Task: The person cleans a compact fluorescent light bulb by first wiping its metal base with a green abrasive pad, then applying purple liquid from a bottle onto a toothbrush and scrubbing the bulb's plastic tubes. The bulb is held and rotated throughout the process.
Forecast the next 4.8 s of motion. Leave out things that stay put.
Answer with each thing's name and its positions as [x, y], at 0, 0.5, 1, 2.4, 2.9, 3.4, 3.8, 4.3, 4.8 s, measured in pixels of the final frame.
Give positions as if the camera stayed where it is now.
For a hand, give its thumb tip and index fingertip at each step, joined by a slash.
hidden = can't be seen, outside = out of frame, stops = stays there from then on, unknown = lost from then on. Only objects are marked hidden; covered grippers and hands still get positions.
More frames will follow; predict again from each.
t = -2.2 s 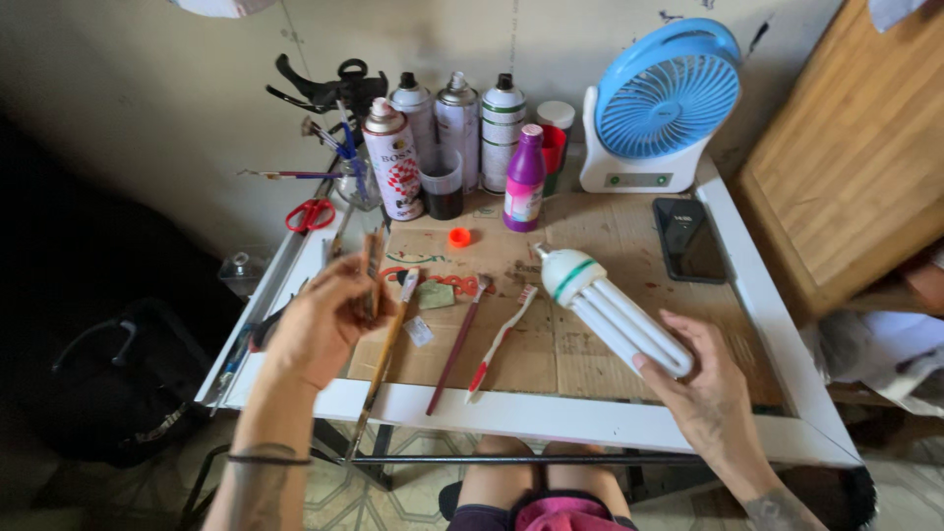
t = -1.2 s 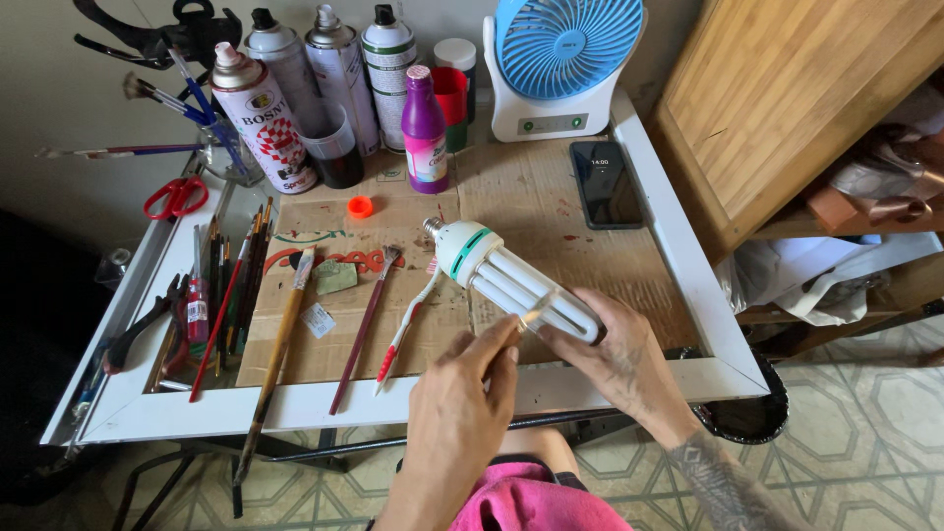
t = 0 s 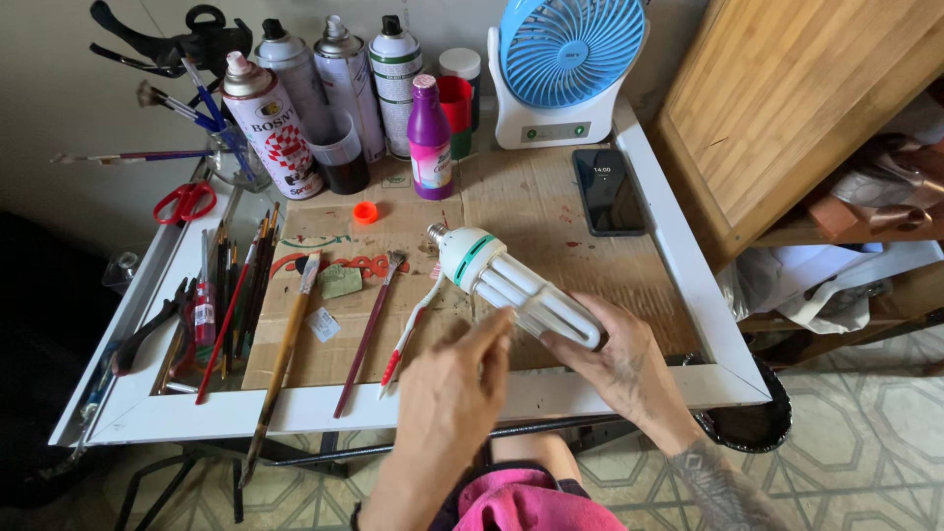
thin metal scraping blade: [519, 310] [520, 305] [520, 306] [551, 346] [560, 348] [561, 335] [564, 341] [561, 338] [556, 333]
left hand: [509, 348]/[517, 321] [507, 348]/[515, 319] [511, 352]/[521, 323] [522, 378]/[530, 340] [525, 381]/[543, 347] [520, 359]/[546, 332] [522, 359]/[547, 335] [521, 362]/[546, 332] [521, 357]/[540, 323]

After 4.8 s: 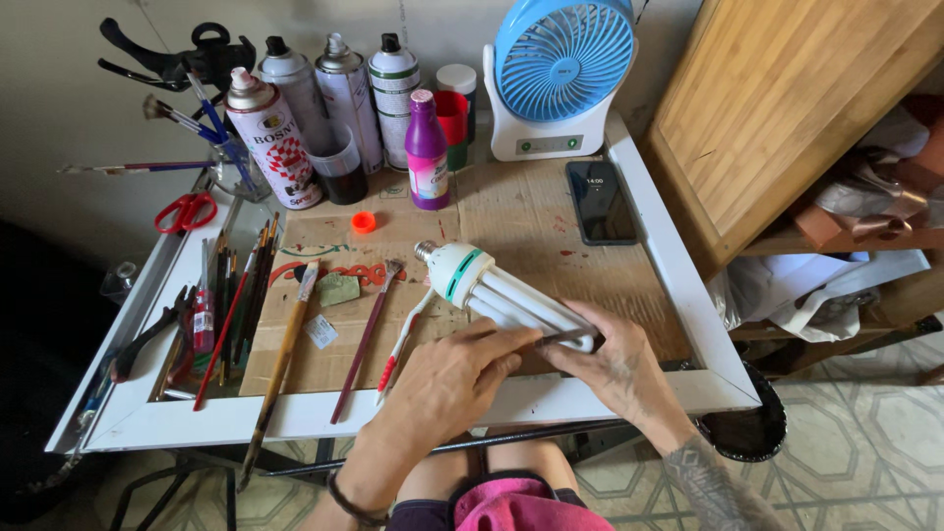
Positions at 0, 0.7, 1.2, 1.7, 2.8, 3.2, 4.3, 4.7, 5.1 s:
thin metal scraping blade: [550, 339] [550, 343] [499, 317] [482, 319] [505, 323] [485, 319] [494, 317] [500, 320] [526, 336]
left hand: [516, 363]/[535, 329] [515, 366]/[534, 337] [480, 356]/[488, 324] [460, 355]/[462, 325] [474, 362]/[482, 329] [475, 368]/[481, 327] [467, 363]/[476, 322] [480, 374]/[489, 335] [496, 377]/[509, 342]
right hand: [548, 354]/[562, 303] [549, 356]/[560, 303] [542, 350]/[558, 299] [545, 342]/[560, 298] [552, 352]/[569, 304] [546, 357]/[571, 313] [566, 354]/[566, 324] [568, 357]/[563, 329] [573, 361]/[563, 339]

